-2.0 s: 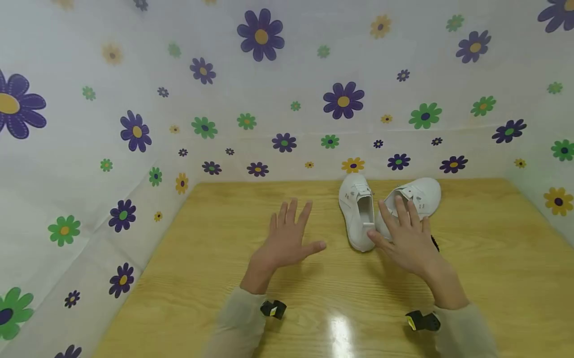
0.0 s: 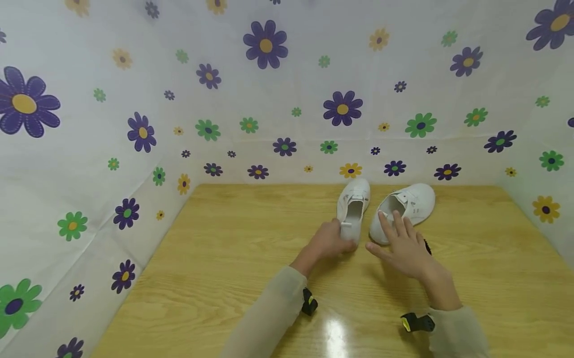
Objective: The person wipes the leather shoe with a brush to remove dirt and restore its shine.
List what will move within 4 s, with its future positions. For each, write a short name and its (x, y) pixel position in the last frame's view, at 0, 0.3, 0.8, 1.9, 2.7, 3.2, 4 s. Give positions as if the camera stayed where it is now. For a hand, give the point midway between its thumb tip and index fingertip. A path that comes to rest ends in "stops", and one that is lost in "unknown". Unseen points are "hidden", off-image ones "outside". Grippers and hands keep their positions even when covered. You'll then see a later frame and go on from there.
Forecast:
white leather shoe: (353, 210) (351, 213) (349, 219) (326, 236) (317, 247) (324, 255) (331, 255)
left hand: (337, 235) (328, 238) (319, 243) (287, 252) (270, 251) (276, 252) (280, 252)

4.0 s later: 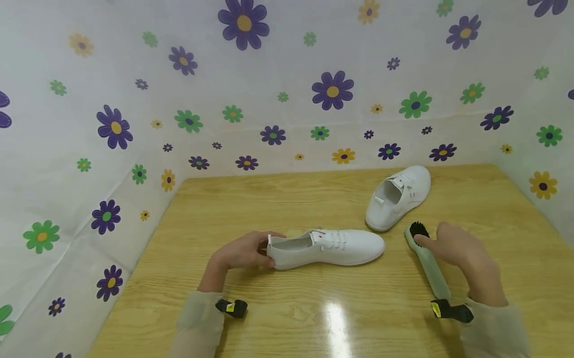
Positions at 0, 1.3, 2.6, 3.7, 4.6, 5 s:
white leather shoe: (326, 249) (324, 249) (332, 245) (333, 239) stops
right hand: (410, 233) (408, 255) (410, 252) (405, 255) (404, 257) (401, 256)

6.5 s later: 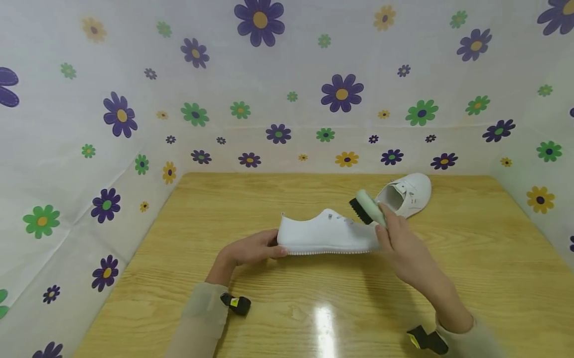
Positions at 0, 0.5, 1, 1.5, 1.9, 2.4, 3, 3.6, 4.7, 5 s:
pale green shoe brush: (381, 221) (310, 241) (309, 243) (305, 243) (317, 234) (304, 244) (319, 238) (333, 232) (322, 239) (320, 242)
right hand: (363, 211) (296, 231) (298, 238) (293, 239) (302, 230) (290, 241) (307, 233) (318, 230) (310, 236) (307, 238)

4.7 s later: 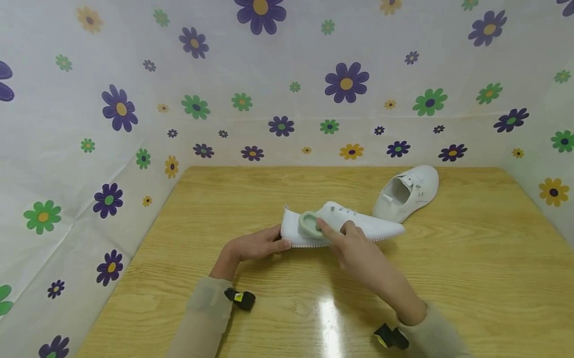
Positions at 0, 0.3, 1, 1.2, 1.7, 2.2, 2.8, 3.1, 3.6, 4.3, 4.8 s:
pale green shoe brush: (326, 234) (323, 237) (328, 237) (344, 226) (329, 238) (353, 224) (342, 231) (348, 227) (347, 228) (344, 236) (343, 237)
right hand: (314, 231) (311, 233) (314, 234) (328, 224) (315, 235) (335, 222) (326, 229) (331, 225) (331, 226) (327, 233) (328, 233)

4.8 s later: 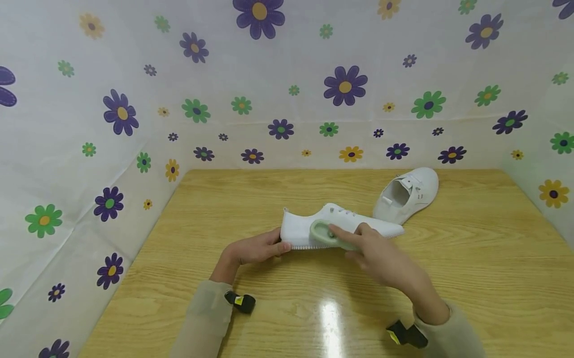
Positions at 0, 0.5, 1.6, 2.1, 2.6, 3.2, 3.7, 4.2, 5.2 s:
pale green shoe brush: (343, 240) (363, 227) (359, 233) (369, 232) (352, 244) (368, 228) (358, 240) (363, 232) (361, 242)
right hand: (327, 235) (342, 223) (341, 230) (348, 230) (334, 241) (349, 226) (340, 237) (345, 229) (344, 237)

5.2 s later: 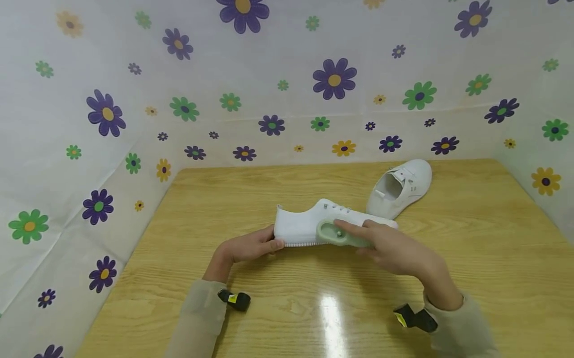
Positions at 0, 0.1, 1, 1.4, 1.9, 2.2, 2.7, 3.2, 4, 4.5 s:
white leather shoe: (330, 222) (330, 222) (330, 223) (330, 225) (329, 225) (330, 225) (329, 224) (330, 224) (330, 227) (333, 233)
pale green shoe brush: (353, 238) (360, 235) (362, 228) (393, 231) (360, 230) (384, 233) (357, 228) (373, 223) (385, 223) (409, 223)
right hand: (336, 232) (340, 232) (344, 226) (367, 227) (340, 227) (360, 228) (339, 226) (352, 220) (363, 219) (380, 218)

